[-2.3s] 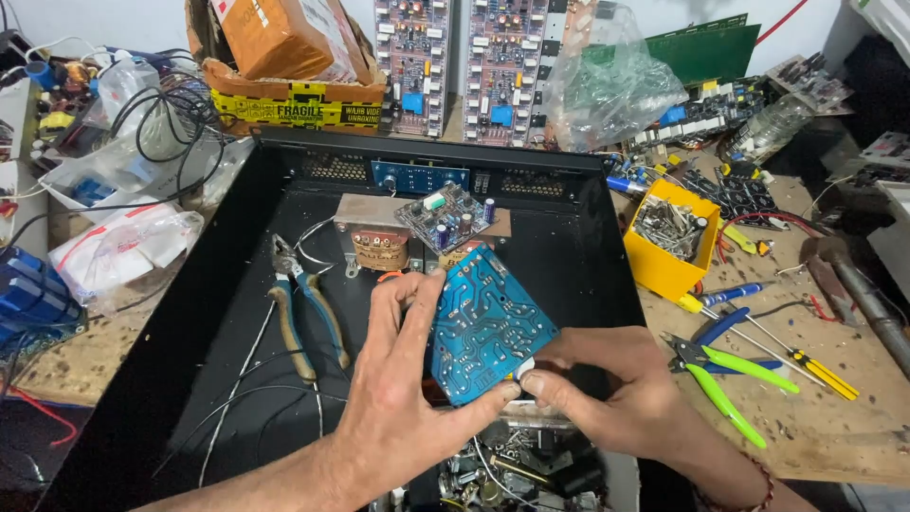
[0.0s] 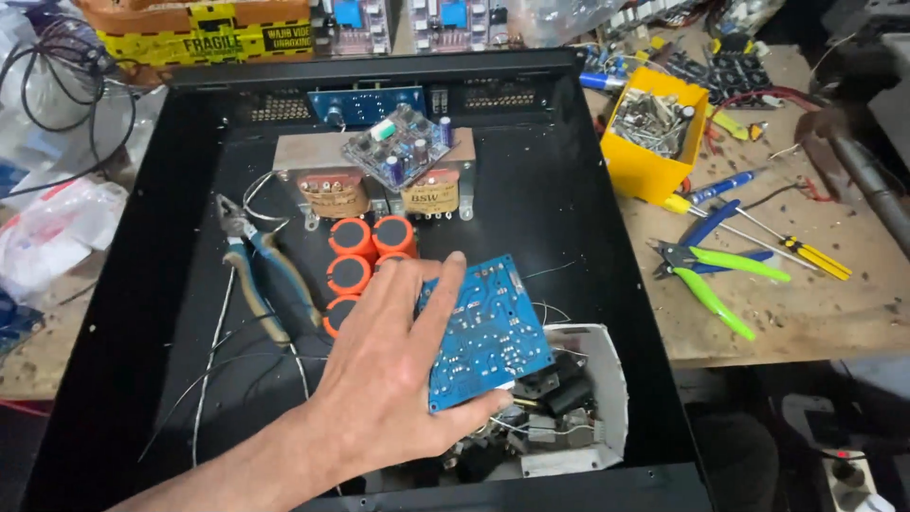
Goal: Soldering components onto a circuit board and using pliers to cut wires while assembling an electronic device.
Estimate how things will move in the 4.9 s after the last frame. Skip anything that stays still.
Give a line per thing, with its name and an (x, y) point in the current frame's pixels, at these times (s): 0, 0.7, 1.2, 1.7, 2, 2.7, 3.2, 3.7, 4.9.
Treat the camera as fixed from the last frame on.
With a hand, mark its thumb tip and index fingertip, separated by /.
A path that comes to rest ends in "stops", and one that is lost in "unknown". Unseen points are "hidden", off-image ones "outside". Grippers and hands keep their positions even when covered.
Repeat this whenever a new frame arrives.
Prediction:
orange-handled soldering iron: hidden (701, 388) (688, 382) (692, 383) (688, 382) (695, 381) (690, 379) (683, 377) (705, 373)

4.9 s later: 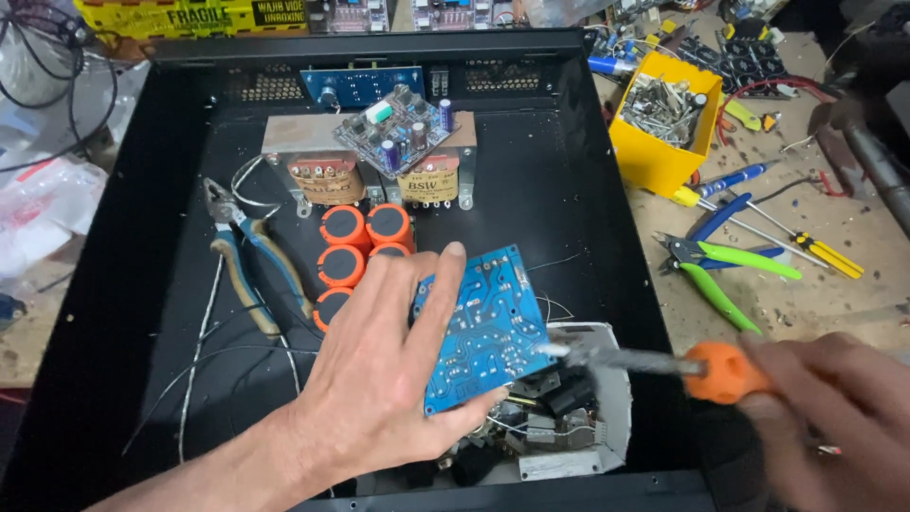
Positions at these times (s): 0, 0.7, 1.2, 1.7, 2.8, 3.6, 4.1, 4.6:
blue circuit board: (478, 330) (511, 383) (504, 365) (477, 318) (472, 317) (430, 299) (426, 306) (432, 307)
orange-handled soldering iron: (714, 371) (777, 351) (757, 359) (725, 376) (713, 372) (618, 265) (612, 272) (613, 278)
left hand: (502, 384)/(461, 251) (520, 420)/(493, 325) (517, 420)/(483, 305) (507, 369)/(443, 241) (505, 376)/(440, 236) (468, 364)/(389, 209) (463, 370)/(383, 197) (475, 374)/(383, 214)
right hand: (748, 386)/(741, 338) (783, 372)/(779, 348) (774, 375)/(784, 351) (733, 376)/(744, 345) (728, 399)/(735, 348) (547, 351)/(514, 330) (546, 361)/(508, 342) (553, 358)/(517, 340)

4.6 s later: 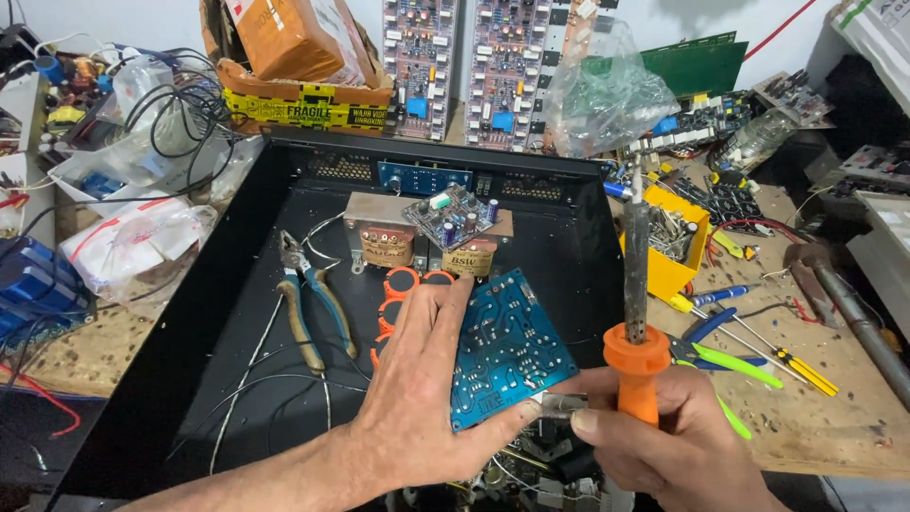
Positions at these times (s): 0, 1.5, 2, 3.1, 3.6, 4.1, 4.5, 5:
blue circuit board: (505, 347) (518, 366) stops
orange-handled soldering iron: (636, 350) (729, 455) (724, 456) (725, 460) (719, 459) (723, 460) (719, 461) (714, 458)
left hand: (534, 404)/(476, 275) (533, 420)/(498, 300) stops
right hand: (584, 411)/(553, 394) (751, 473)/(751, 421) (745, 488)/(737, 422) (748, 497)/(742, 429) (744, 491)/(739, 430) (753, 498)/(741, 429) (742, 497)/(735, 428) (734, 491)/(734, 427)

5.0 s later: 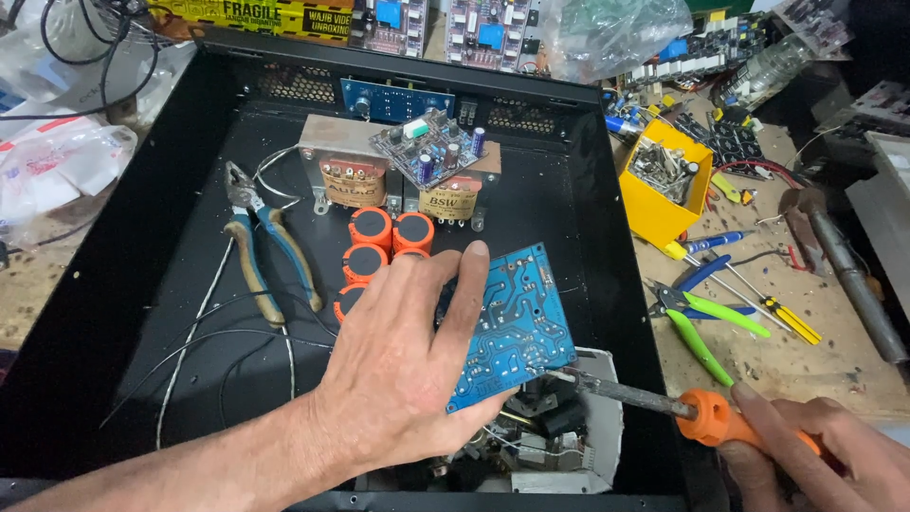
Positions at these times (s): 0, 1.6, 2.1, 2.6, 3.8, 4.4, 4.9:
blue circuit board: (505, 327) (498, 352) (513, 352) (496, 310) (490, 306) (493, 316) (493, 317)
orange-handled soldering iron: (702, 415) outside hidden hidden hidden hidden hidden
green-handled wire cutters: (697, 317) (697, 317) (697, 317) (697, 317) (616, 366) (588, 376) (586, 383)
left hand: (519, 384)/(484, 251) (498, 430)/(506, 271) (511, 420)/(511, 280) (532, 396)/(486, 248) (522, 387)/(472, 242) (528, 401)/(470, 237) (525, 402)/(470, 239)
right hand: (720, 447)/(727, 385) outside unknown

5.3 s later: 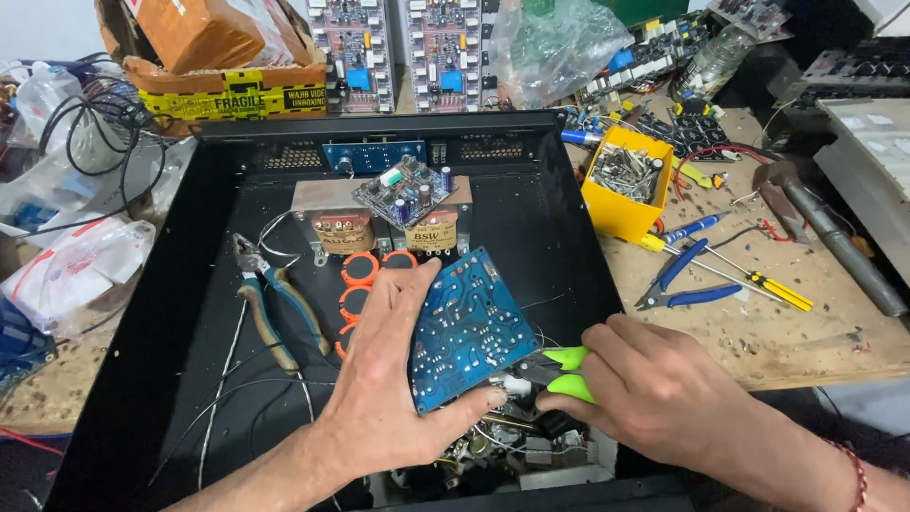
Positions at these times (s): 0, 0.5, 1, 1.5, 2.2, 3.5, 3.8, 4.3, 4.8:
blue circuit board: (468, 329) (439, 303) (453, 319) (475, 338) (491, 358) (487, 336) (487, 335) (487, 338) (482, 341)
green-handled wire cutters: (567, 371) (625, 359) (583, 329) (588, 356) (665, 390) (598, 404) (596, 402) (601, 401) (626, 404)
small white connector: (516, 385) hidden hidden hidden hidden (512, 411) stops
left hand: (502, 396)/(436, 258) (461, 346)/(436, 264) (474, 366)/(429, 261) (497, 396)/(442, 274) (513, 420)/(468, 288) (508, 391)/(461, 273) (507, 389)/(463, 280) (509, 397)/(456, 284) (504, 396)/(458, 286)
right hand: (542, 404)/(605, 382) (581, 372)/(584, 360) (516, 342)/(540, 300) (523, 382)/(536, 319) (633, 413)/(621, 331) (574, 424)/(572, 370) (573, 417)/(571, 368) (578, 417)/(574, 365) (605, 410)/(598, 359)

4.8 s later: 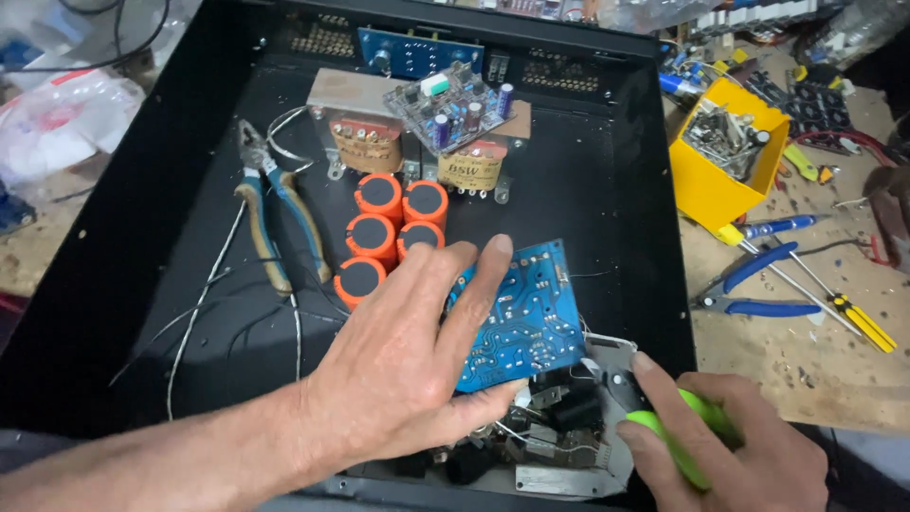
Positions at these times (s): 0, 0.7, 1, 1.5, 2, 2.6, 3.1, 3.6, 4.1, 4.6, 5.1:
blue circuit board: (513, 317) (519, 322) (522, 322) (523, 321) (523, 319) (522, 318) (555, 362) (562, 397) (563, 396) (556, 362) (541, 342)
green-handled wire cutters: (658, 418) (677, 418) stops
left hand: (522, 384)/(501, 244) (523, 378)/(514, 256) (526, 376)/(517, 257) (525, 376)/(518, 256) (529, 378)/(517, 251) (531, 378)/(515, 251) (547, 402)/(535, 301) (538, 407)/(536, 363) (539, 405)/(533, 361) (546, 401)/(540, 313) (543, 387)/(528, 285)
right hand: (634, 421)/(641, 362) (641, 430)/(661, 352) (637, 432)/(662, 352) (636, 439)/(659, 352) (639, 439)/(661, 352) (640, 436)/(663, 351) (643, 430)/(665, 351) (639, 419)/(661, 353) (636, 424)/(658, 351) stops

